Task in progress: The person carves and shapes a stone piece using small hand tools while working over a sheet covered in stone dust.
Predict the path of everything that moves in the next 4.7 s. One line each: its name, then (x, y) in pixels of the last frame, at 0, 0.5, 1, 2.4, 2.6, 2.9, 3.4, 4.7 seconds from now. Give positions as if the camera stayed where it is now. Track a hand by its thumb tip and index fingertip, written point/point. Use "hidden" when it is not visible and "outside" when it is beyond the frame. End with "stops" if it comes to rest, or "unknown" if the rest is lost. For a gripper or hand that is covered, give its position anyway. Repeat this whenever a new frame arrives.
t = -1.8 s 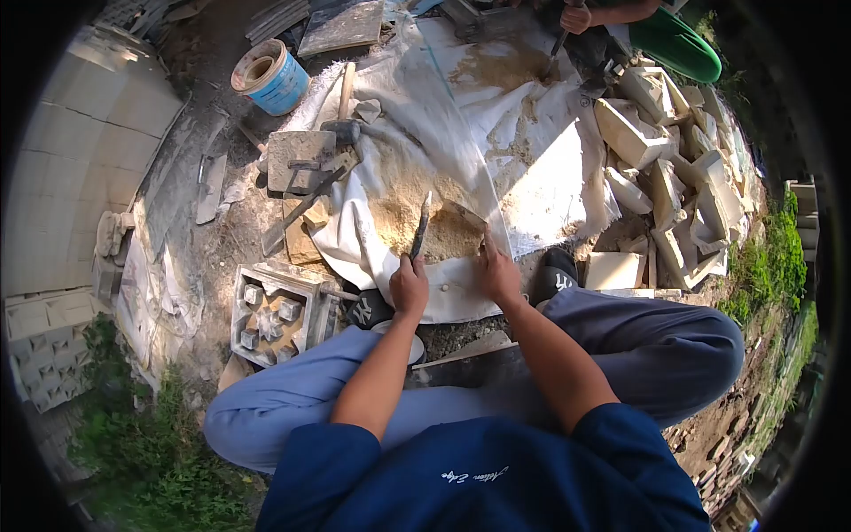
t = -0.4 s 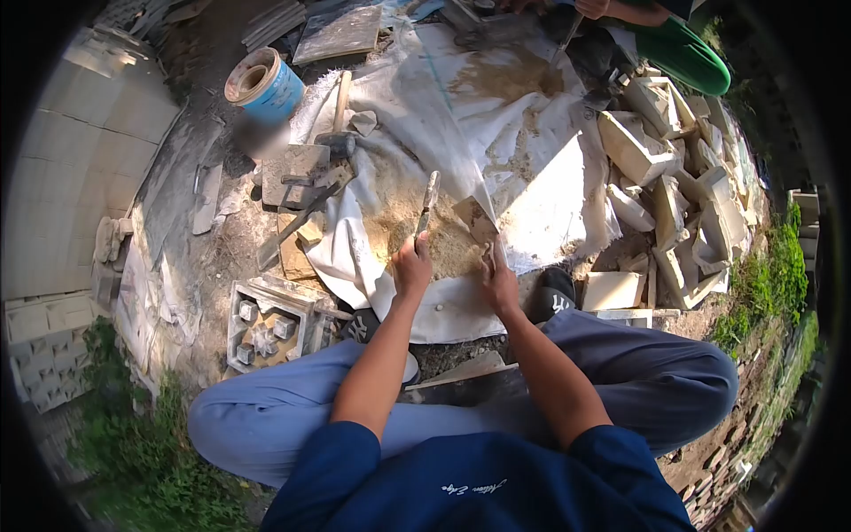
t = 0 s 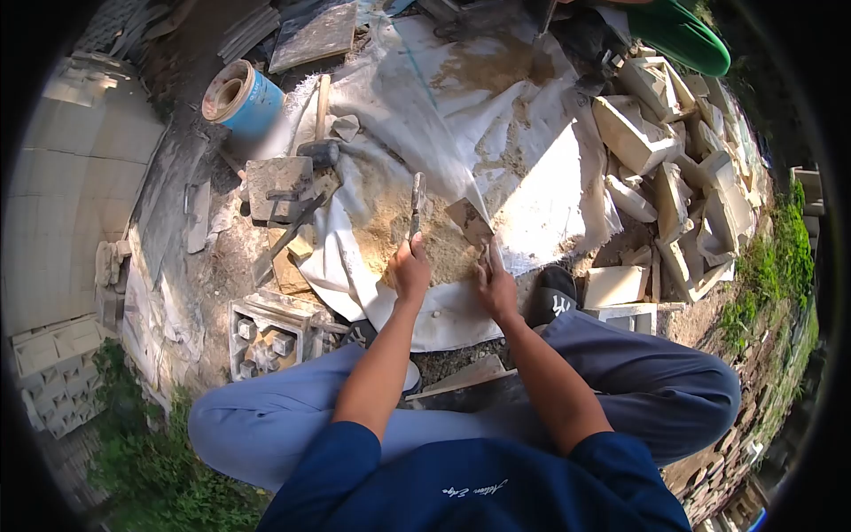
small trowel with green handle: (416, 209) (422, 212) (413, 216) (397, 224) (398, 230) (410, 237) (424, 236) (427, 235)
square-bladed trowel with wooden handle: (476, 230) (477, 230) (477, 229) (476, 226) (454, 209) (449, 203) stops
left hand: (421, 236)/(416, 249) (425, 238)/(421, 250) (417, 243)/(414, 256) (399, 248)/(399, 259) (395, 265)/(402, 267) (407, 275)/(413, 272) (368, 271)/(362, 271) (365, 265)/(348, 248)
right hand: (478, 268)/(496, 237) (479, 270)/(497, 239) (478, 270)/(496, 238) (478, 262)/(494, 234) (455, 232)/(462, 214) (447, 232)/(452, 224) (427, 251)/(431, 264) (436, 254)/(446, 259)

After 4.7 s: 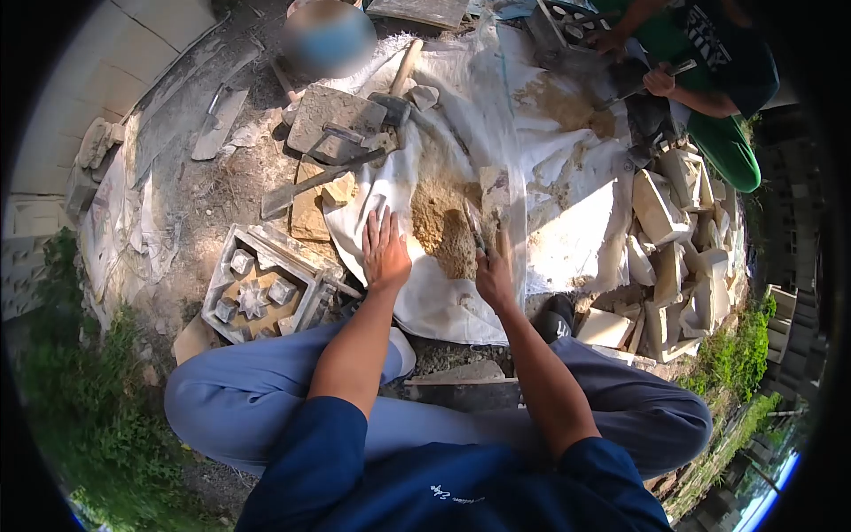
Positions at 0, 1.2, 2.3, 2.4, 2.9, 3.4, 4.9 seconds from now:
small trowel with green handle: (475, 229) (468, 201) (471, 200) (460, 203) (450, 206) (438, 204) (478, 217)
right hand: (480, 250)/(483, 258) (467, 217)/(471, 235) (470, 219)/(476, 238) (463, 221)/(470, 239) (456, 224)/(462, 244) (449, 223)/(453, 242) (473, 240)/(473, 262)

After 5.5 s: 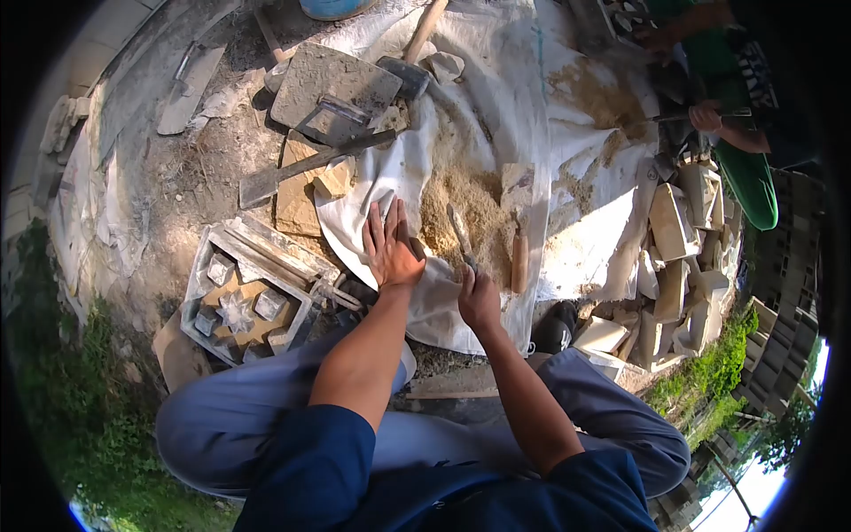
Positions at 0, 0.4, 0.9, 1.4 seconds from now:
small trowel with green handle: (460, 237) (459, 235) (500, 212) (499, 219)
right hand: (464, 264)/(470, 284) (464, 262)/(470, 282) (500, 243)/(487, 264) (494, 250)/(488, 271)

